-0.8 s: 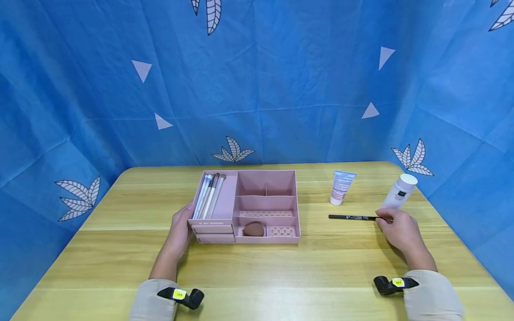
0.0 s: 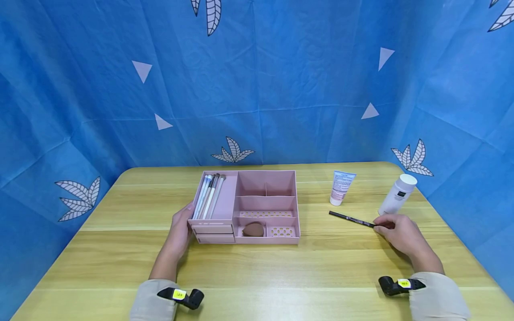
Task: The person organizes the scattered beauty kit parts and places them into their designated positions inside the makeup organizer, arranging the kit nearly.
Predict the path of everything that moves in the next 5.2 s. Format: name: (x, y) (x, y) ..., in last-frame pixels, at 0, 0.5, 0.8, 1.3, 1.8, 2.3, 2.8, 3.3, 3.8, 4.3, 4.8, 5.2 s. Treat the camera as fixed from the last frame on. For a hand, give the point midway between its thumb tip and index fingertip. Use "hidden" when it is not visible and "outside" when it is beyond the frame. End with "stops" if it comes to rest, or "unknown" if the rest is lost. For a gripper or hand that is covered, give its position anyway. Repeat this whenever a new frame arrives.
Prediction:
black makeup pencil: (352, 219) (351, 220) (351, 218) (352, 219) (349, 220) (341, 213) (322, 212) (291, 210) (266, 211) stops
right hand: (374, 226) (372, 228) (371, 228) (371, 230) (368, 230) (360, 225) (343, 219) (314, 213) (289, 209) (284, 211) (281, 214) (287, 214)

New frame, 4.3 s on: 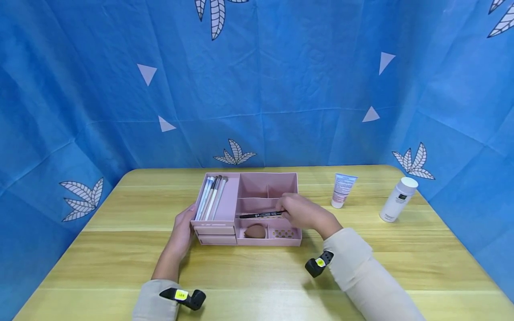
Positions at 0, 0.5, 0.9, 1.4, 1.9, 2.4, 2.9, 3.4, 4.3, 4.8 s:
right hand: (286, 213) (283, 215) (289, 216) (281, 216) (281, 208) (295, 194) (328, 172) (353, 166) (349, 179) (347, 180)

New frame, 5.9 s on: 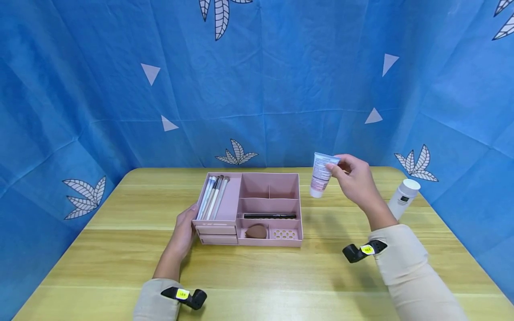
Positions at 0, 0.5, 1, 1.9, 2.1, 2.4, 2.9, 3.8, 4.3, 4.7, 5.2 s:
blue and pink cosmetic tube: (321, 175) (298, 174) (273, 176) (254, 185) (251, 187) stops
right hand: (329, 163) (306, 162) (280, 166) (259, 179) (254, 181) (254, 184) (256, 182) (290, 171) (330, 165) (368, 158) (404, 161)

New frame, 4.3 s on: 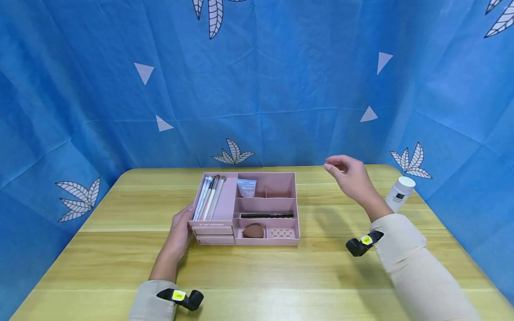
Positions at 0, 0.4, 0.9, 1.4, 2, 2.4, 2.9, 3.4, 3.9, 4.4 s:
white cosmetic bottle: (398, 196) (398, 196) (398, 196) (398, 196) (394, 199) (394, 200) (393, 199) (383, 199) (360, 192) (338, 183)
right hand: (326, 163) (363, 157) (399, 159) (407, 168) (402, 182) (402, 186) (401, 187) (390, 186) (369, 176) (347, 167)

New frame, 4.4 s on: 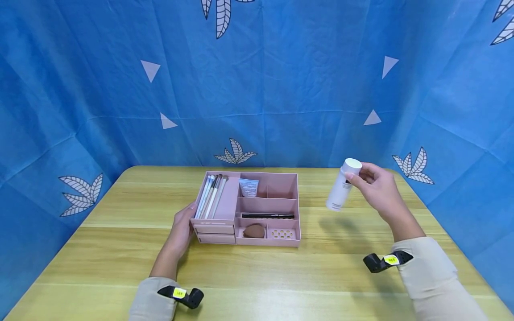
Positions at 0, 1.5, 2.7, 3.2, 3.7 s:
white cosmetic bottle: (344, 185) (282, 174) (275, 183) stops
right hand: (350, 169) (287, 161) (277, 176) stops

